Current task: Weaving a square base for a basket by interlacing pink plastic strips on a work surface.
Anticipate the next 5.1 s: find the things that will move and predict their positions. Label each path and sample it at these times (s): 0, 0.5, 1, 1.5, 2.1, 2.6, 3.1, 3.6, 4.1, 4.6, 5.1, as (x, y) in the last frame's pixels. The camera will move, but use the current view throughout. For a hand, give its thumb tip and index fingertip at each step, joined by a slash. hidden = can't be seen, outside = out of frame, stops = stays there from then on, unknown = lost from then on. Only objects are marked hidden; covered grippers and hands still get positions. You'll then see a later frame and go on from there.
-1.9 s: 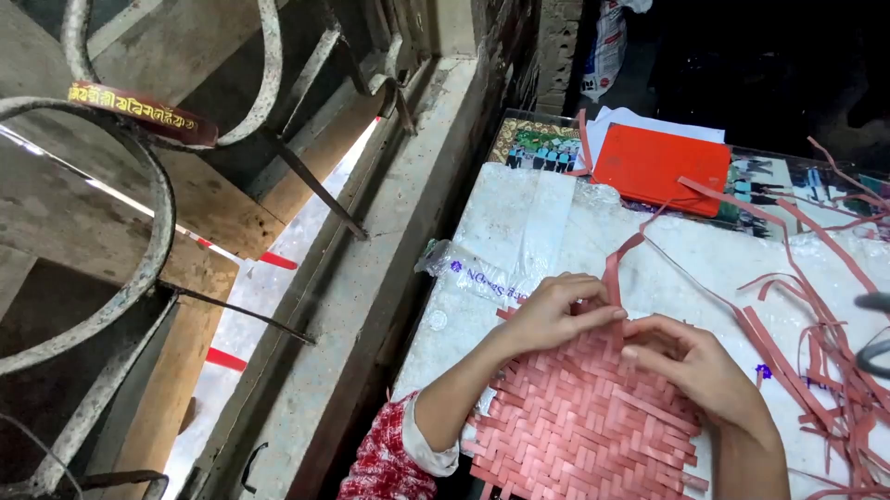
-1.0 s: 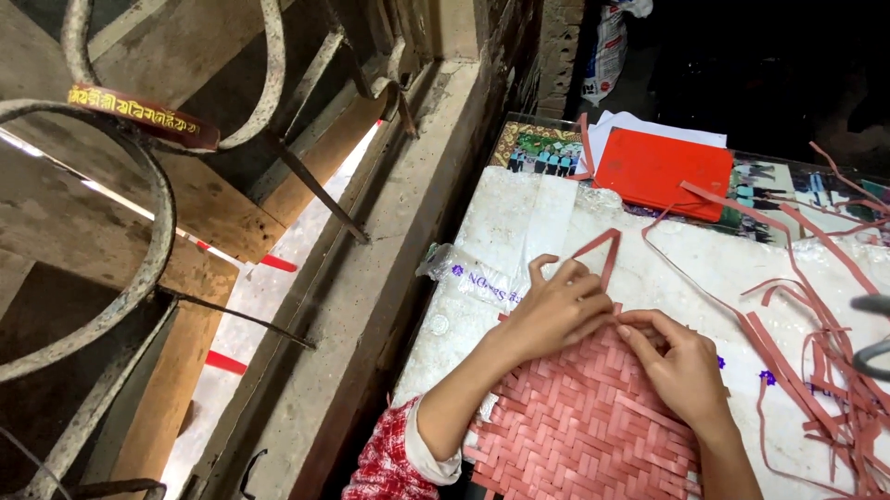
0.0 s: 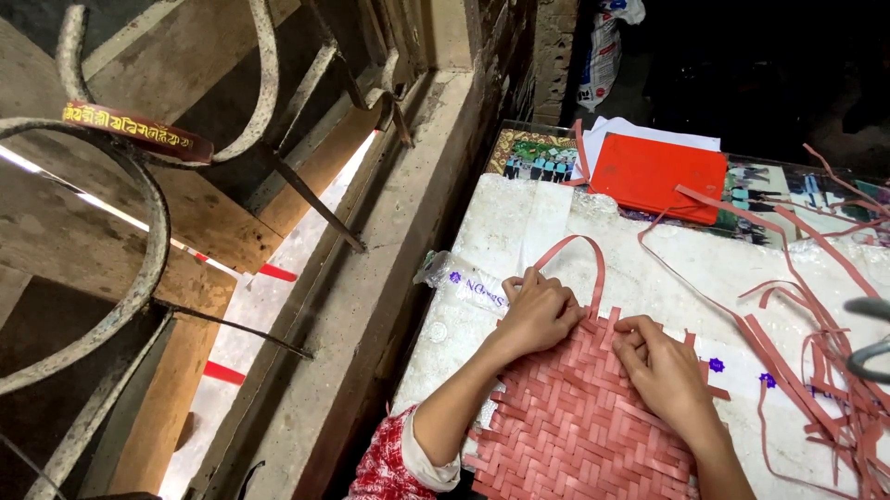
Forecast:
woven pink mat: (587, 417) (588, 411) (587, 410) (587, 410) (586, 407) (588, 406) (586, 406) (592, 403) stops
pink plastic strip: (567, 239) (574, 239) (585, 241) (598, 239) (597, 240) (604, 241) (602, 242) (601, 255) (611, 332) (628, 363) (641, 376)
left hand: (588, 308)/(567, 321) (590, 307)/(573, 320) (597, 318)/(592, 316) (598, 318)/(592, 256) (600, 326)/(596, 298) (604, 304)/(586, 300) (610, 312)/(591, 309) (589, 327)/(587, 256) (580, 320)/(584, 264) (575, 309)/(602, 264) (579, 313)/(596, 281)
right hand: (619, 340)/(616, 334) (615, 338)/(614, 328) (610, 339)/(625, 345) (620, 337)/(631, 346) (625, 336)/(634, 345) (621, 335)/(632, 345) (628, 334)/(641, 352) (639, 352)/(638, 344) (666, 400)/(670, 409) (697, 450)/(708, 458) (621, 371)/(645, 372)

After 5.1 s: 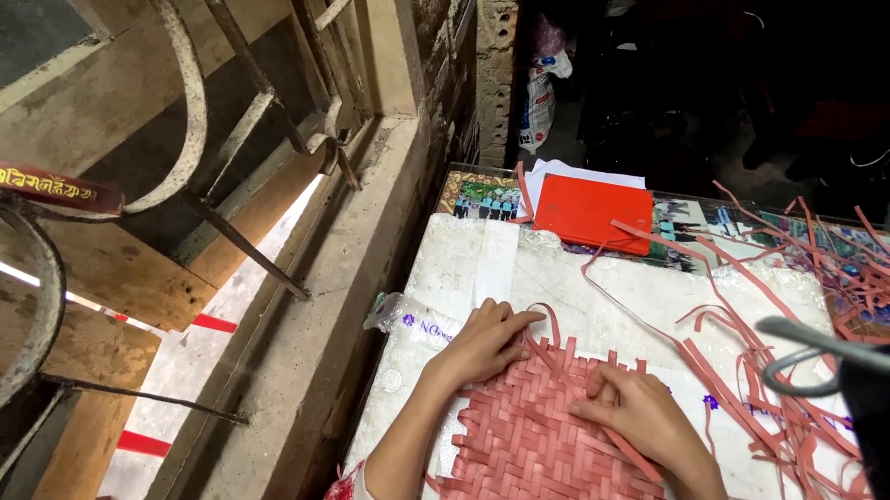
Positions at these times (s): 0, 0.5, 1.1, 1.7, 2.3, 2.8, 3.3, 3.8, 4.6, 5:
woven pink mat: (552, 439) (553, 436) (553, 437) (552, 437) (553, 436) (554, 438) (558, 426) (562, 416) (555, 415) (551, 418)
pink plastic strip: (592, 411) (593, 404) (593, 411) (576, 402) (576, 405) (578, 411) (584, 405) (584, 405) (580, 397) (574, 383)
left hand: (529, 352)/(543, 318) (529, 350)/(540, 306) (529, 348)/(543, 332) (531, 349)/(557, 333) (531, 348)/(552, 335) (538, 349)/(562, 342) (519, 335)/(537, 308) (509, 316)/(521, 286) (529, 312)/(533, 306) (518, 302)/(529, 289)
right hand: (573, 407)/(596, 407) (618, 444)/(592, 395) (613, 474)/(615, 447) (576, 405)/(596, 416) (587, 418)/(605, 427) (583, 436)/(610, 436) (650, 366)/(661, 344) (640, 376)/(645, 351) (632, 369)/(640, 349) (617, 372)/(641, 337)

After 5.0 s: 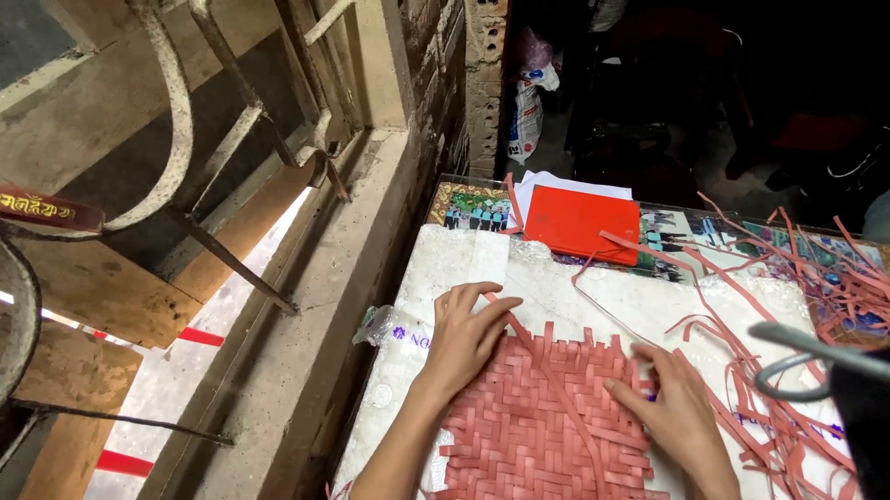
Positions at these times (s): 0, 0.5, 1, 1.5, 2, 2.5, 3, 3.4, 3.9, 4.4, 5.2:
woven pink mat: (542, 433) (549, 439) (546, 435) (547, 431) (549, 431) (549, 430) (547, 430) (566, 424) (624, 418) (603, 385) (495, 270)
pink plastic strip: (565, 397) (563, 396) (554, 388) (597, 419) (667, 431) (643, 418) (641, 390) (667, 390) (746, 388) (770, 402) (571, 400)
left hand: (507, 316)/(518, 302) (514, 339)/(528, 323) (512, 339)/(537, 303) (513, 332)/(517, 287) (505, 325)/(508, 298) (490, 344)/(474, 338) (481, 340)/(450, 349) (485, 330)/(491, 337) (529, 343)/(529, 317) (514, 334)/(515, 322) (449, 289)/(445, 290)
right hand: (607, 385)/(630, 349) (561, 409)/(599, 419) (555, 402)/(574, 414) (634, 463)/(657, 463) (694, 472)/(709, 480) (640, 422)/(645, 435) (641, 392)/(637, 400) (662, 389)/(663, 390) (747, 377)/(741, 369) (773, 379)/(768, 381) (566, 419)/(575, 423)

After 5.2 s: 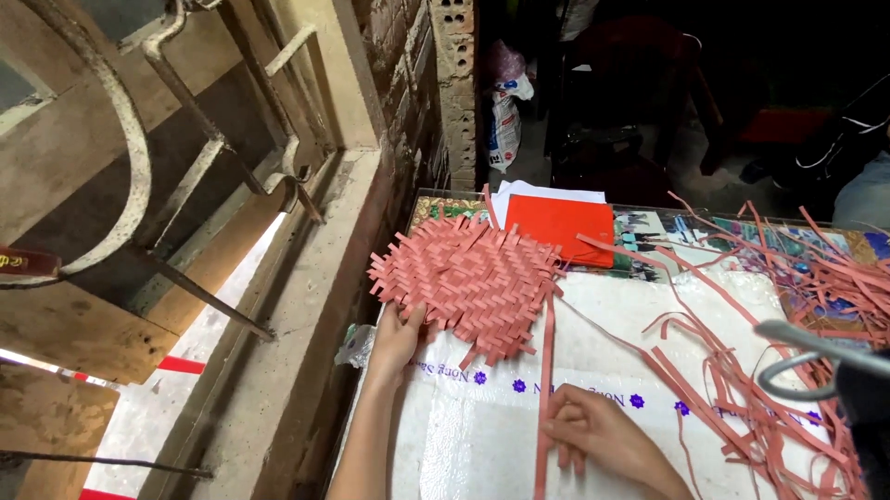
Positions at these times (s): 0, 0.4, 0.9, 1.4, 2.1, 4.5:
pink plastic strip: (545, 406) (531, 413) (530, 428) (517, 424) stops
pink plastic strip: (654, 364) (654, 364) (654, 364) (641, 364) (637, 381) hidden
left hand: (422, 303)/(420, 304) (427, 308)/(423, 316) (538, 471)/(527, 362) (539, 444)/(519, 358) (530, 463)/(520, 365) (527, 467)/(518, 364)
right hand: (541, 425)/(550, 428) (530, 436)/(540, 438) (541, 444)/(536, 444) (634, 365)/(642, 352) (637, 401)/(635, 401) unknown

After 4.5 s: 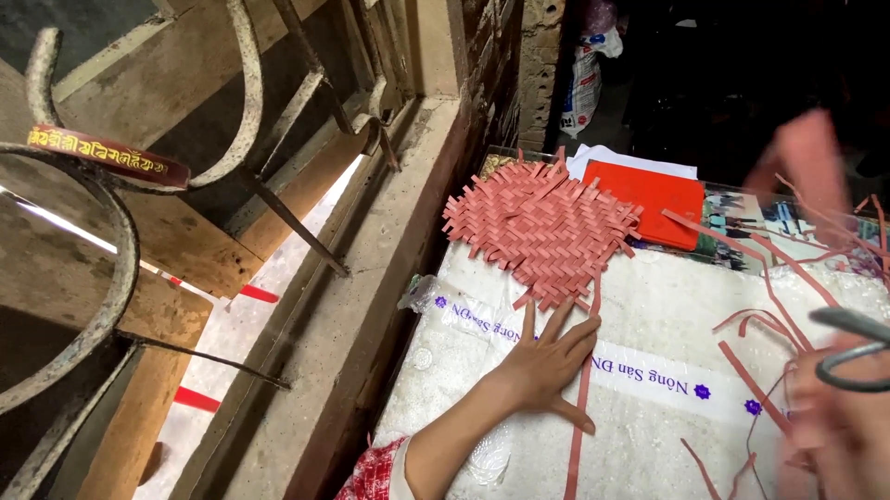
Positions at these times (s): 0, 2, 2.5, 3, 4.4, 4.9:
pink plastic strip: hidden hidden hidden (764, 331) (643, 373) (622, 417)
left hand: (595, 436)/(593, 336) (599, 436)/(597, 354) (598, 436)/(598, 353) (598, 438)/(598, 353) (600, 442)/(602, 348) (600, 444)/(602, 347)

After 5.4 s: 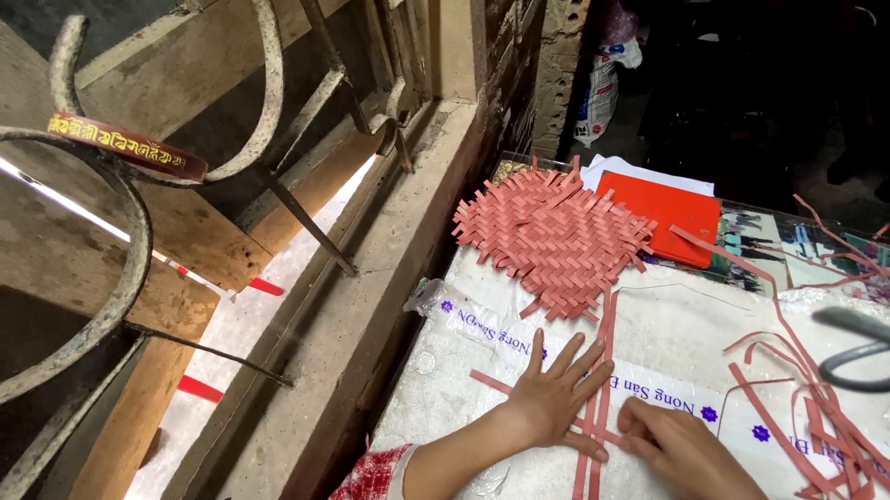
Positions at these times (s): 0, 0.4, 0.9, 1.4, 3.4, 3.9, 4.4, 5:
right hand: (620, 439)/(629, 437) (657, 414)/(663, 396) (838, 402)/(846, 406) (849, 392)/(861, 410) unknown

